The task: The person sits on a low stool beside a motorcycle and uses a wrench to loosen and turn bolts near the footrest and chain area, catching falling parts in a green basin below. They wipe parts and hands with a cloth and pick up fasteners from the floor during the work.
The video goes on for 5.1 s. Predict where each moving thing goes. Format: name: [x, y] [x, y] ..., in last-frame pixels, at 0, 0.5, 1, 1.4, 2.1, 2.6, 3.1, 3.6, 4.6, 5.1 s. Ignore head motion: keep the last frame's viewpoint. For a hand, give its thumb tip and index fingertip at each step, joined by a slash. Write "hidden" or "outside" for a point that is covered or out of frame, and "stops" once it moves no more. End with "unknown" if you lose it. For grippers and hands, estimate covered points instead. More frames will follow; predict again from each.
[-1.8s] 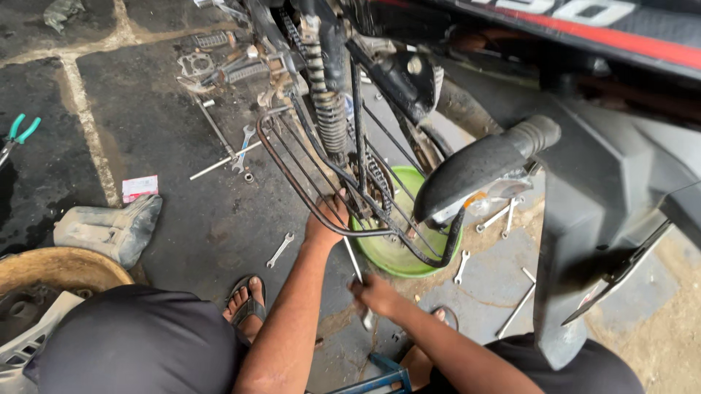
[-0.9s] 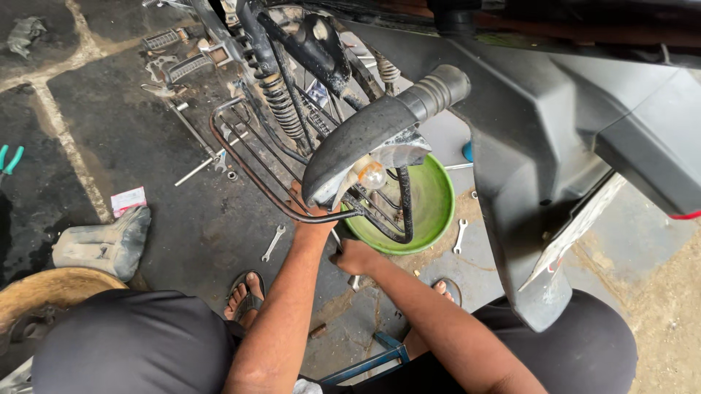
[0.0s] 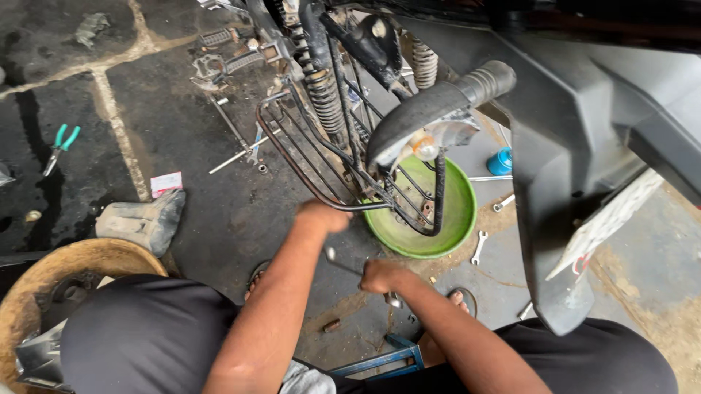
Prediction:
long steel ring wrench: [359, 274] [348, 285] [348, 285] [348, 285] [362, 287] [380, 261] [394, 279] stops
green plastic basin: [421, 205] [421, 205] [405, 202] [321, 209] [297, 219] stops
grey-white cloth rag: [307, 380] [322, 388] [324, 393] outside [295, 361] [186, 233] [161, 192] [190, 223] [232, 234] [218, 228]
rusty metal chain adjuster: [427, 208] [427, 208] [427, 208] [427, 208] [427, 208] [427, 208] [299, 224] [320, 214] [445, 177] [450, 168]
left hand: [355, 217]/[346, 210] outside/[297, 386] [314, 371]/[314, 356] [328, 343]/[310, 341] [293, 309]/[305, 285] [170, 218]/[158, 209] [85, 170]/[78, 167] [135, 190]/[132, 193] [227, 200]/[229, 214] [211, 193]/[214, 203]
right hand: [360, 284]/[369, 280] [377, 269]/[384, 267] [411, 246]/[417, 244] [347, 254]/[351, 250] [365, 275]/[372, 287] [344, 257]/[349, 252] [283, 247]/[290, 237] [330, 227]/[336, 223] [437, 195]/[435, 192] [459, 182]/[448, 186]

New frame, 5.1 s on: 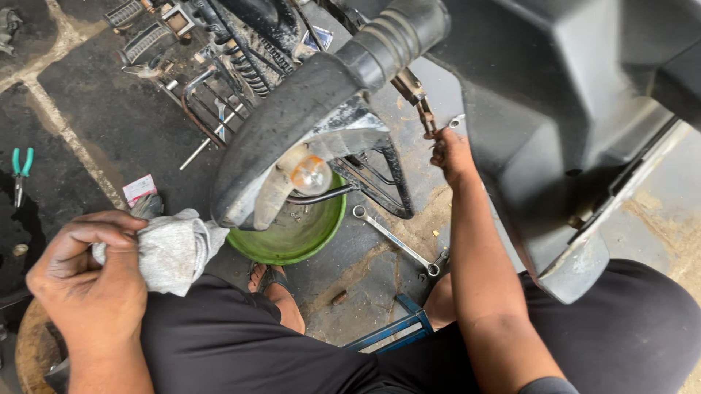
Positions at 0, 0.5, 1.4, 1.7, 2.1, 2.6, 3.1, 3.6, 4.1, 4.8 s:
long steel ring wrench: [395, 240] [395, 240] [395, 240] [395, 240] [395, 240] [395, 240] [395, 240] [390, 236] [406, 200] [434, 136]
grey-white cloth rag: [170, 251] [163, 264] [173, 261] [185, 262] [185, 266] [176, 287] [183, 270] [150, 251] stops
rusty metal chain adjuster: [426, 117] [435, 120] [425, 111] [420, 104] [417, 102] [412, 99] [416, 98] [422, 101] stops
left hand: [127, 231]/[130, 244] [119, 241]/[126, 255] [130, 237]/[137, 249] [150, 240]/[156, 254] [151, 242]/[156, 251] [145, 268]/[150, 272] [158, 250]/[165, 251] [123, 221]/[123, 231] [112, 216]/[105, 236] [112, 226]/[112, 231]
right hand: [443, 127]/[432, 134] [442, 130]/[432, 137] [442, 116]/[441, 121] [431, 110]/[440, 110] [436, 110]/[436, 109] [433, 110]/[435, 115] [432, 109]/[428, 114] [384, 250]/[400, 247] [416, 147]/[408, 148] [408, 145]/[405, 147]

